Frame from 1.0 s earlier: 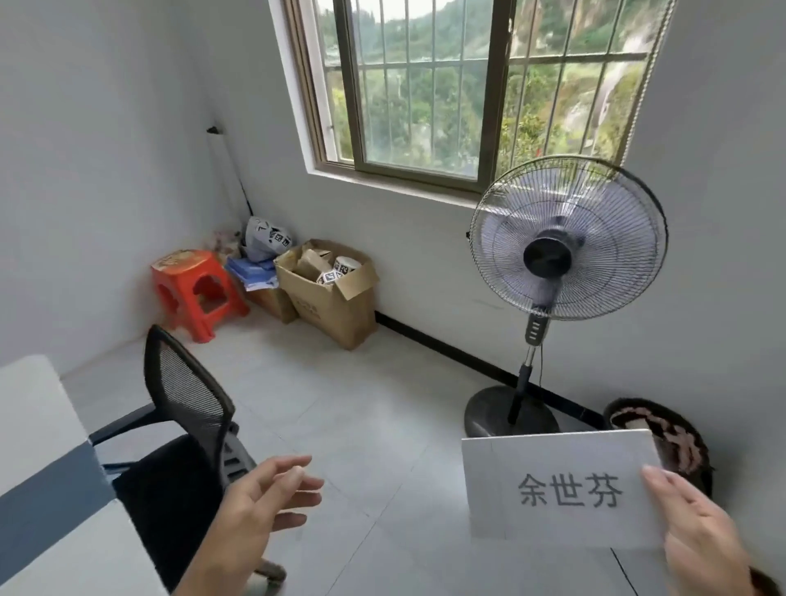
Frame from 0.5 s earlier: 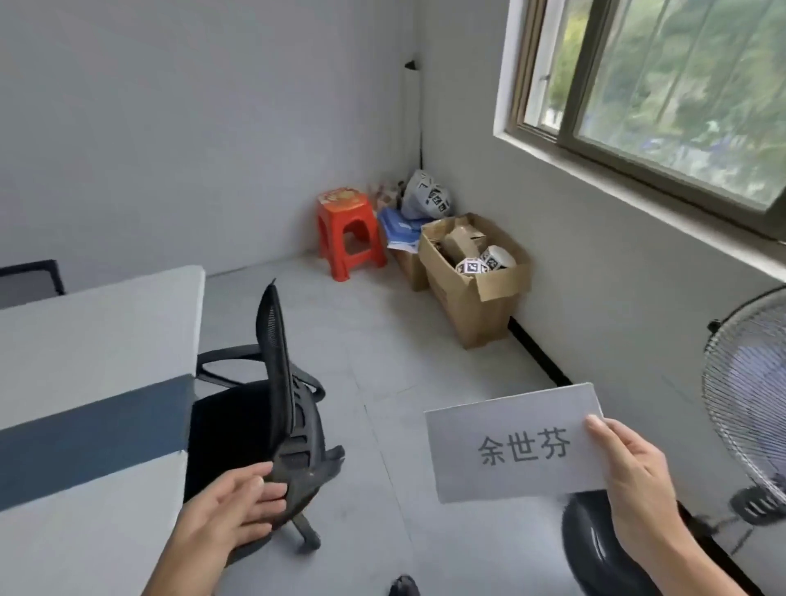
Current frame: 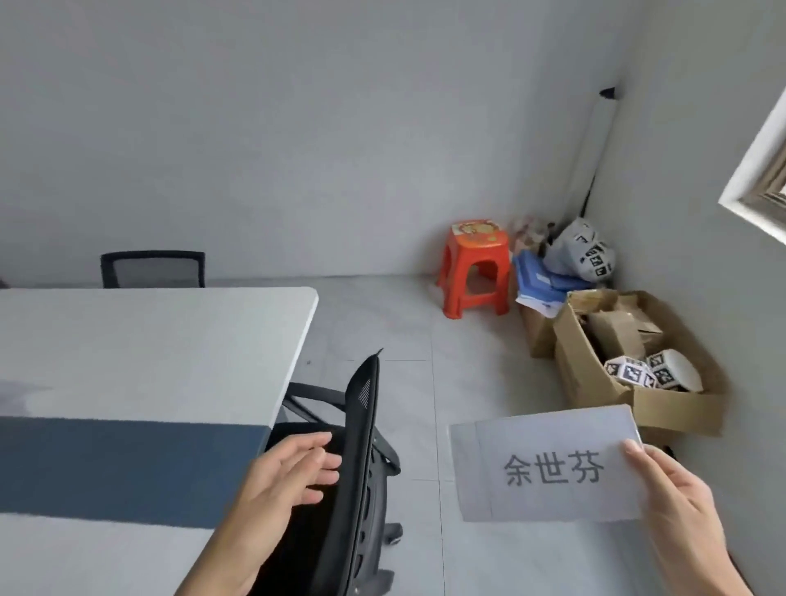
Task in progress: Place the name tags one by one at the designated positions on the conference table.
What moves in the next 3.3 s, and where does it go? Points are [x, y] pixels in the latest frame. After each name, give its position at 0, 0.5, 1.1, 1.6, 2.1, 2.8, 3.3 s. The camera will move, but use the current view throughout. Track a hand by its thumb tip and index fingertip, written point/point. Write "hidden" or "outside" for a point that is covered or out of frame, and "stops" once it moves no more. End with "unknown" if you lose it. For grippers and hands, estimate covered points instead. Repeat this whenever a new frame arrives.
white name card reading 余世芬: [549, 465] [412, 313] [229, 337] [131, 411] [73, 450] [61, 452] [59, 452]
left hand: [323, 446]/[334, 437] [283, 391]/[289, 381] [138, 444]/[145, 437] [179, 517]/[155, 558] stops
right hand: [620, 441]/[599, 453] [437, 277]/[436, 296] [244, 302]/[241, 312] [153, 379]/[140, 381] [96, 412]/[93, 417] [64, 434]/[46, 434] [68, 437]/[39, 436]

